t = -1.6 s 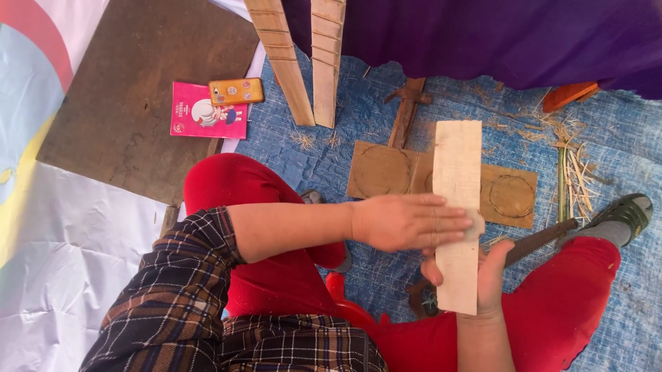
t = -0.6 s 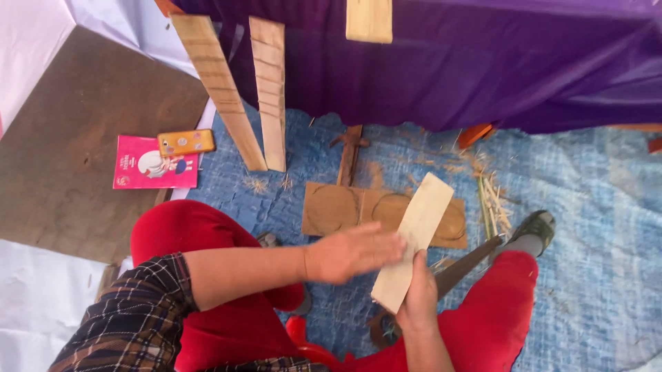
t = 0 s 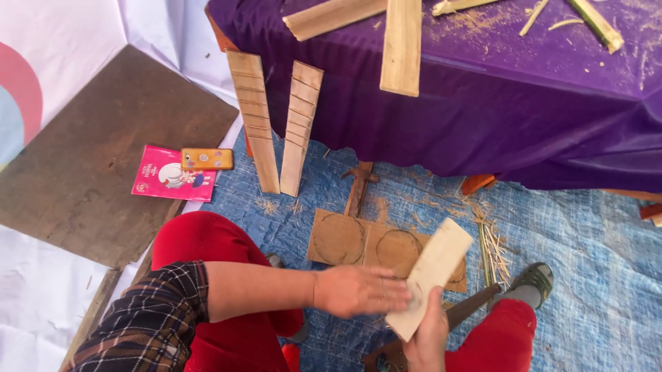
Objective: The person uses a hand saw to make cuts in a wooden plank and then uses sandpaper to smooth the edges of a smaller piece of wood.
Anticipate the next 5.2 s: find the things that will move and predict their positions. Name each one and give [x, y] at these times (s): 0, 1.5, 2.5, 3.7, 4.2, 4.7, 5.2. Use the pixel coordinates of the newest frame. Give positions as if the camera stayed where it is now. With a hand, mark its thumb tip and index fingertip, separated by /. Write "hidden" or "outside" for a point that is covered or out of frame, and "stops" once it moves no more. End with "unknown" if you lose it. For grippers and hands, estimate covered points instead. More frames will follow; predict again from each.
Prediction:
small pale wooden slat: [429, 279] [392, 283] [441, 282] [434, 316] [409, 303] [391, 308] [381, 307]
small piece of sandpaper: [413, 296] [385, 201] [360, 247] [362, 243] [392, 233] [394, 222] [374, 223]
left hand: [377, 310]/[404, 305] [363, 227]/[389, 201] [356, 254]/[362, 250] [356, 249]/[357, 251] [387, 243]/[398, 226] [375, 258]/[394, 230] [367, 242]/[370, 226]
right hand: [440, 293]/[416, 286] [402, 296]/[384, 304] [437, 304]/[434, 298] [430, 331]/[436, 328] [411, 333]/[412, 303] [396, 344]/[395, 310] [387, 343]/[384, 313]

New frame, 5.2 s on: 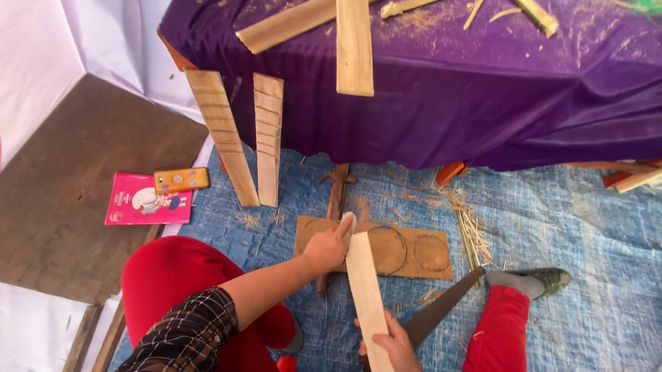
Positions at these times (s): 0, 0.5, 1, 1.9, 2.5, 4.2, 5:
small pale wooden slat: [368, 304] [376, 300] [464, 237] [392, 73] hidden hidden hidden
small piece of sandpaper: [349, 222] [351, 238] [303, 263] [315, 262] hidden hidden hidden
hand saw with wooden handle: [426, 319] [426, 319] [426, 319] [426, 319] [438, 320] [440, 291] [361, 275]
left hand: [345, 242]/[346, 226] [348, 255]/[354, 235] [277, 265]/[282, 266] [294, 265]/[310, 263] [334, 274]/[343, 280] [328, 203]/[331, 192] [330, 270]/[335, 230]
right hand: [377, 339]/[371, 310] [379, 335]/[376, 304] [455, 265]/[459, 256] [430, 168]/[431, 156] [386, 341]/[399, 357] outside [357, 344]/[372, 318]

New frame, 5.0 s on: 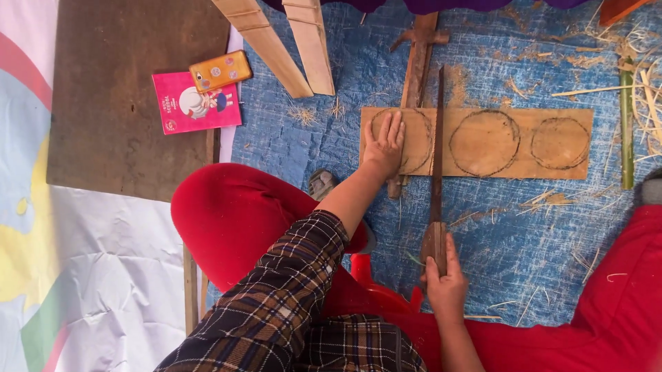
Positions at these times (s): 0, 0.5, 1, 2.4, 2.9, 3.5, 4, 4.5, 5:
hand saw with wooden handle: [437, 186] [433, 172] [429, 173] [422, 177] [432, 155] [432, 166] [433, 169] [435, 170] [436, 179]
rusty claw hammer: [413, 91] [413, 91] [413, 91] [413, 91] [413, 91] [404, 85] [399, 88] [402, 88] [404, 82]
left hand: [396, 172]/[401, 122] [405, 177]/[402, 117] [401, 177]/[402, 116] [398, 155]/[401, 122] [396, 163]/[405, 116] [391, 187]/[373, 183] [390, 191]/[374, 191] [399, 180]/[393, 179] [398, 171]/[406, 116]
right hand: [430, 263]/[450, 234] [422, 254]/[442, 227] [414, 252]/[437, 223] [405, 254]/[427, 229] [416, 223]/[437, 199] [416, 232]/[437, 207] [416, 234]/[436, 208] [418, 237]/[439, 210] [422, 259]/[444, 233]

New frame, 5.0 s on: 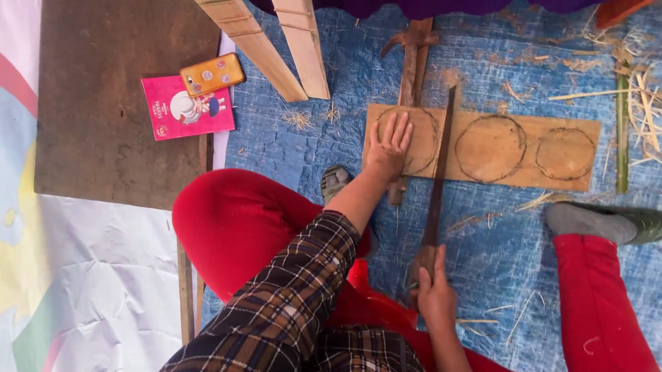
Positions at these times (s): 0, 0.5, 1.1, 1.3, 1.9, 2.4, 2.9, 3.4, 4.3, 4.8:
hand saw with wooden handle: [438, 191] [434, 167] [439, 150] [434, 176] [432, 188] [443, 125] [442, 140] [436, 168] [446, 123] [437, 167]
right hand: [422, 270]/[445, 244] [420, 239]/[440, 216] [420, 225]/[439, 199] [420, 253]/[439, 228] [418, 258]/[437, 234] [428, 200]/[447, 176] [424, 214]/[445, 191] [423, 241]/[442, 217] [427, 191]/[448, 166] [420, 236]/[441, 211]

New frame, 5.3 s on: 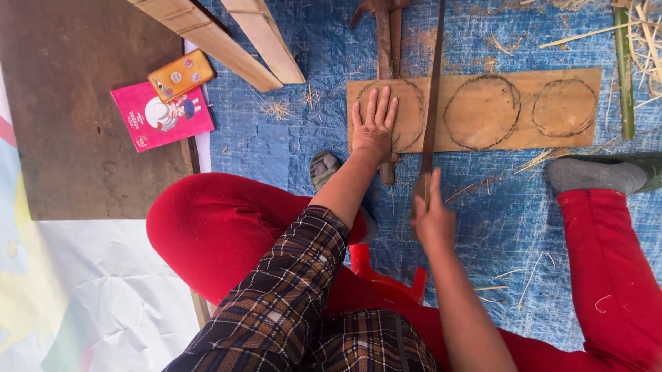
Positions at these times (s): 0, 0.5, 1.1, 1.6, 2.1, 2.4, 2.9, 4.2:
hand saw with wooden handle: [431, 116] [434, 77] [435, 102] [430, 135] [434, 87] [431, 136] [431, 110] [468, 182]
wooden plank with three drawn circles: [474, 111] [474, 111] [474, 111] [474, 111] [474, 111] [474, 111] [474, 111] [486, 117]
left hand: [395, 160]/[393, 98] [394, 159]/[392, 97] [396, 159]/[395, 99] [395, 159]/[394, 99] [397, 156]/[393, 97] [397, 157]/[394, 98] [394, 153]/[392, 99] [358, 67]/[351, 70]
right hand: [421, 199]/[439, 170] [423, 156]/[443, 124] [423, 185]/[441, 156] [417, 213]/[438, 185] [426, 170]/[443, 138] [422, 215]/[441, 184] [424, 196]/[442, 163] [459, 275]/[484, 249]

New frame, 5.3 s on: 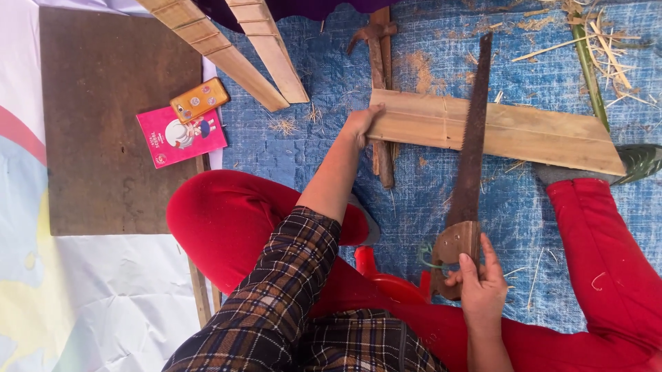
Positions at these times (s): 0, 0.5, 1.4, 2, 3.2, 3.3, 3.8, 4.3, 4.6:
hand saw with wooden handle: [468, 174] [459, 176] [435, 173] [425, 153] [424, 94] [423, 119] [421, 93] [420, 88] [425, 135]
wooden plank with three drawn circles: [494, 129] [483, 113] [465, 115] [462, 100] stops
left hand: [381, 105]/[379, 116] [368, 114]/[373, 115] [369, 131]/[354, 117] [392, 159]/[385, 102] [389, 149]/[388, 104] stops
right hand: [463, 260]/[483, 237] [458, 259]/[478, 234] [439, 249]/[455, 224] [422, 231]/[436, 205] [420, 170]/[434, 142] [420, 196]/[434, 169] [417, 169]/[432, 140] [417, 159]/[430, 130] [422, 208]/[435, 180]

